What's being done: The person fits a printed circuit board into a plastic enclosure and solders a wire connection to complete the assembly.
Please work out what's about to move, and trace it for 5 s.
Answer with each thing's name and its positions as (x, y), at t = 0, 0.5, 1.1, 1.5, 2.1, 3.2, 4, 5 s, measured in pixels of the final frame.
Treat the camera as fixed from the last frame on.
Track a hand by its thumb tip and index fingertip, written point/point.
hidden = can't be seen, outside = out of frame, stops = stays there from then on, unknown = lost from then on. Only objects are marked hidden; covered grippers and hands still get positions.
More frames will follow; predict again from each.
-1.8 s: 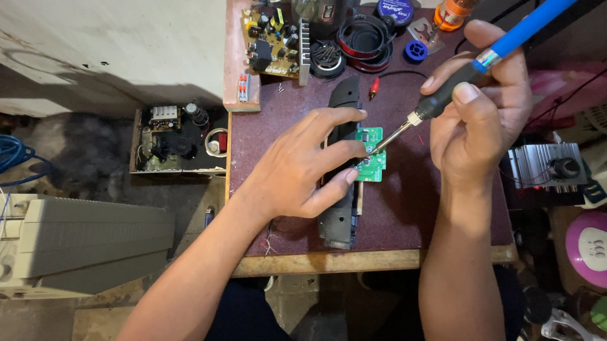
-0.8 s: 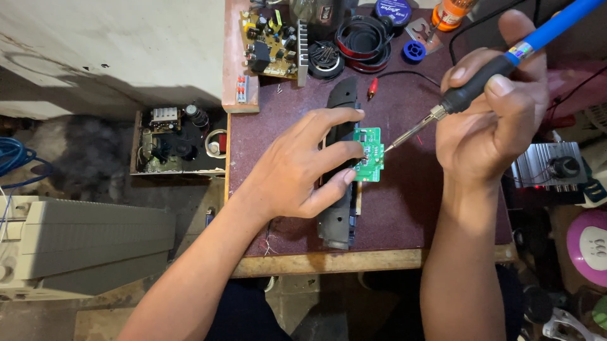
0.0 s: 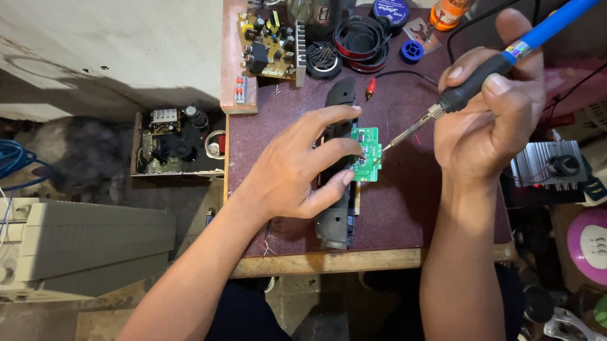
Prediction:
blue-handled soldering iron: (495, 66) (529, 55) (493, 53) (470, 57) (454, 49) (451, 45) (489, 64) (489, 64)
left hand: (349, 170)/(356, 153) (348, 173)/(355, 144) (355, 176)/(355, 140) (353, 175)/(357, 140) (354, 174)/(357, 141) (350, 172)/(353, 137) (349, 175)/(351, 113) (349, 107)/(350, 65)
right hand: (493, 83)/(500, 19) (535, 60)/(553, 38) (493, 43)/(489, 50) (469, 48)/(466, 65) (483, 57)/(460, 70) (471, 44)/(458, 69) (477, 125)/(466, 118) (338, 253)/(355, 224)

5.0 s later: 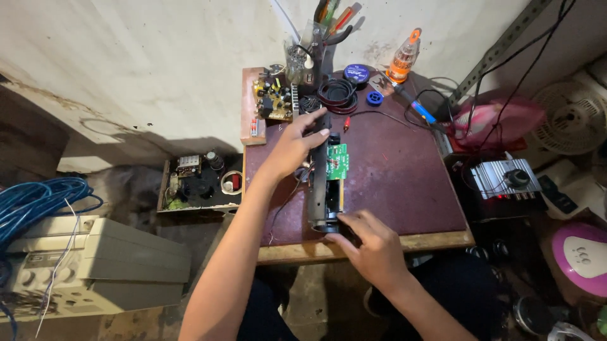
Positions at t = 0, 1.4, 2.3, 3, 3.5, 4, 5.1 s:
black plastic enclosure: (324, 170) (367, 170) (366, 167) (369, 171) (371, 170) (375, 155) (384, 164)
green circuit board: (337, 161) (374, 164) (371, 165) (366, 159) (365, 155) (382, 152) (369, 164)
left hand: (327, 131)/(328, 107) (331, 166)/(279, 133) (324, 164)/(283, 134) (322, 157)/(287, 133) (322, 154)/(289, 134) (348, 166)/(304, 148) (363, 176)/(344, 162)
right hand: (329, 239)/(339, 214) (432, 193)/(436, 168) (434, 198)/(445, 169) (443, 198)/(450, 173) (449, 191)/(449, 168) (448, 196)/(436, 144) (418, 195)/(441, 156)

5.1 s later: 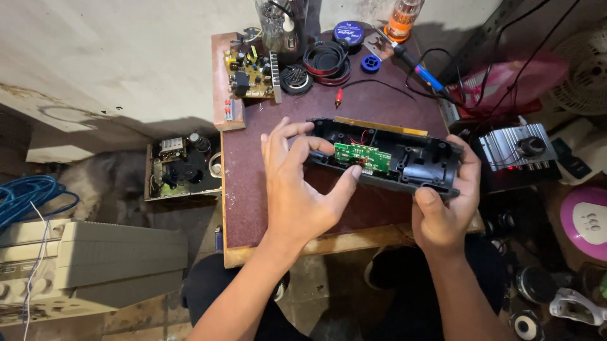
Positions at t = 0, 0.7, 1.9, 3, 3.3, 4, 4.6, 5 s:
black plastic enclosure: (381, 158) (378, 159) (385, 163) (394, 153) (385, 155) (376, 155) (371, 140) (360, 144)
green circuit board: (362, 158) (358, 161) (374, 156) (372, 170) (368, 176) (362, 173) (379, 143) (375, 147)
left hand: (355, 172)/(331, 156) (351, 168)/(327, 156) (347, 175)/(357, 137) (333, 154)/(330, 146) (342, 155)/(324, 169) (346, 153)/(338, 154) (335, 150)/(330, 132) (358, 170)/(344, 142)
right hand: (423, 191)/(451, 138) (418, 194)/(447, 139) (441, 184)/(442, 138) (417, 218)/(487, 162) (405, 220)/(470, 161) (396, 217)/(430, 161) (430, 187)/(450, 138) (435, 187)/(434, 144)

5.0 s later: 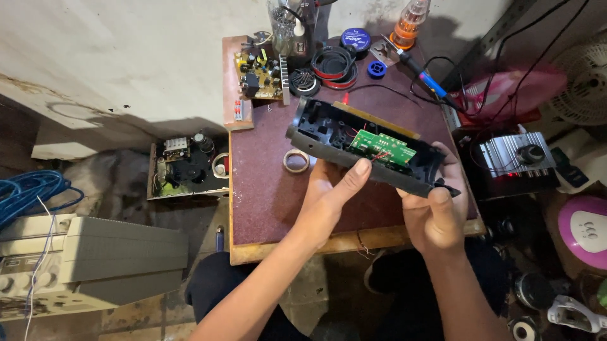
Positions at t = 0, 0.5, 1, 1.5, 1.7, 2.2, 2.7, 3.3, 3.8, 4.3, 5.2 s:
black plastic enclosure: (368, 146) (365, 148) (360, 153) (354, 152) (338, 144) (331, 127) (332, 131) (315, 162) (333, 147) (341, 153) (349, 154)
green circuit board: (382, 149) (377, 145) (367, 140) (361, 138) (338, 126) (335, 101) (332, 106) (315, 146) (339, 145) (340, 160) (352, 145)
small roll of tape: (296, 161) (296, 161) (296, 161) (296, 161) (296, 161) hidden hidden (245, 165) (240, 171) stops
left hand: (366, 170)/(351, 143) (365, 164)/(346, 141) (366, 151)/(338, 137) (358, 151)/(331, 140) (341, 137)/(319, 130) (331, 155)/(316, 140) (288, 181)/(280, 162) (263, 176)/(241, 154) (259, 165)/(239, 140) (319, 196)/(279, 136) (303, 157)/(272, 127)
right hand: (441, 188)/(439, 147) (430, 192)/(443, 140) (379, 179)/(390, 147) (378, 172)/(394, 121) (390, 158)/(417, 108) (397, 109)/(375, 109) (389, 107)/(372, 110) (352, 121)/(341, 118) (384, 144)/(367, 109) (386, 181)/(388, 128) (384, 192)/(393, 156)

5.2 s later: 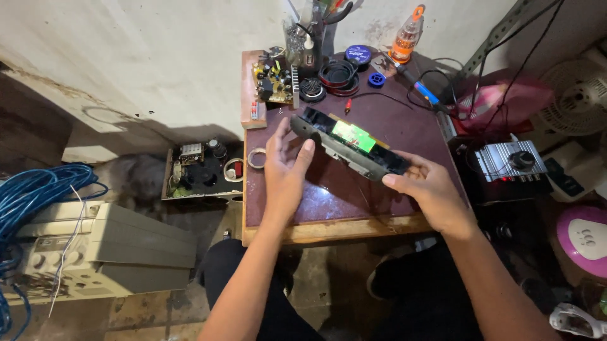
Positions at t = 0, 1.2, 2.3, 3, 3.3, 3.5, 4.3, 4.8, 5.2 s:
black plastic enclosure: (351, 145) (341, 158) (341, 184) stops
green circuit board: (354, 136) (355, 153) (350, 181) (352, 187) (356, 188) (357, 189) (362, 186) stops
left hand: (311, 143)/(285, 121) (334, 165)/(312, 132) (328, 171)/(347, 156) (329, 178)/(347, 158) (333, 180)/(346, 157) (334, 180)/(345, 157) (337, 176)/(348, 155) (339, 175)/(347, 154) (337, 171)/(351, 158)
right hand: (381, 178)/(390, 150) (385, 226)/(378, 148) (359, 220)/(355, 147) (360, 228)/(355, 156) (364, 231)/(359, 159) (365, 231)/(361, 159) (371, 225)/(366, 156) (369, 220)/(366, 159) (366, 222)/(358, 178)

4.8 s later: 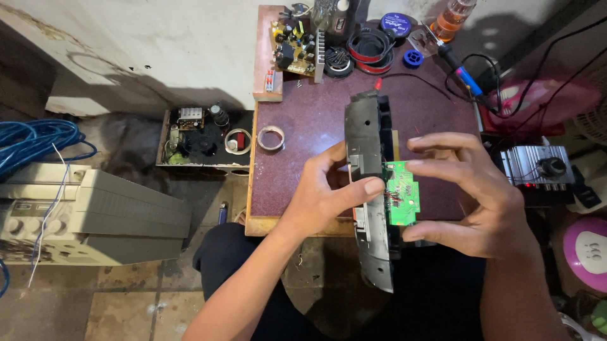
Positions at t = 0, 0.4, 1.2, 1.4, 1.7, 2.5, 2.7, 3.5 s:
black plastic enclosure: (373, 191) (375, 195) (373, 197) (374, 197) (374, 197) (362, 178) (360, 175) (357, 162)
green circuit board: (401, 193) (400, 193) (399, 193) (399, 194) (400, 193) (348, 158) (342, 156) (344, 150)
left hand: (378, 181)/(385, 154) (375, 175)/(388, 158) (375, 174)/(383, 172) (376, 174)/(386, 171) (376, 174)/(388, 168) (334, 141)/(353, 154) (330, 133)/(372, 145) (342, 122)/(337, 103)
right hand: (403, 237)/(412, 165) (401, 239)/(399, 186) (401, 239)/(391, 189) (400, 239)/(391, 189) (400, 240)/(396, 191) (407, 199)/(424, 126) (400, 189)/(402, 135) (380, 187)/(362, 155)

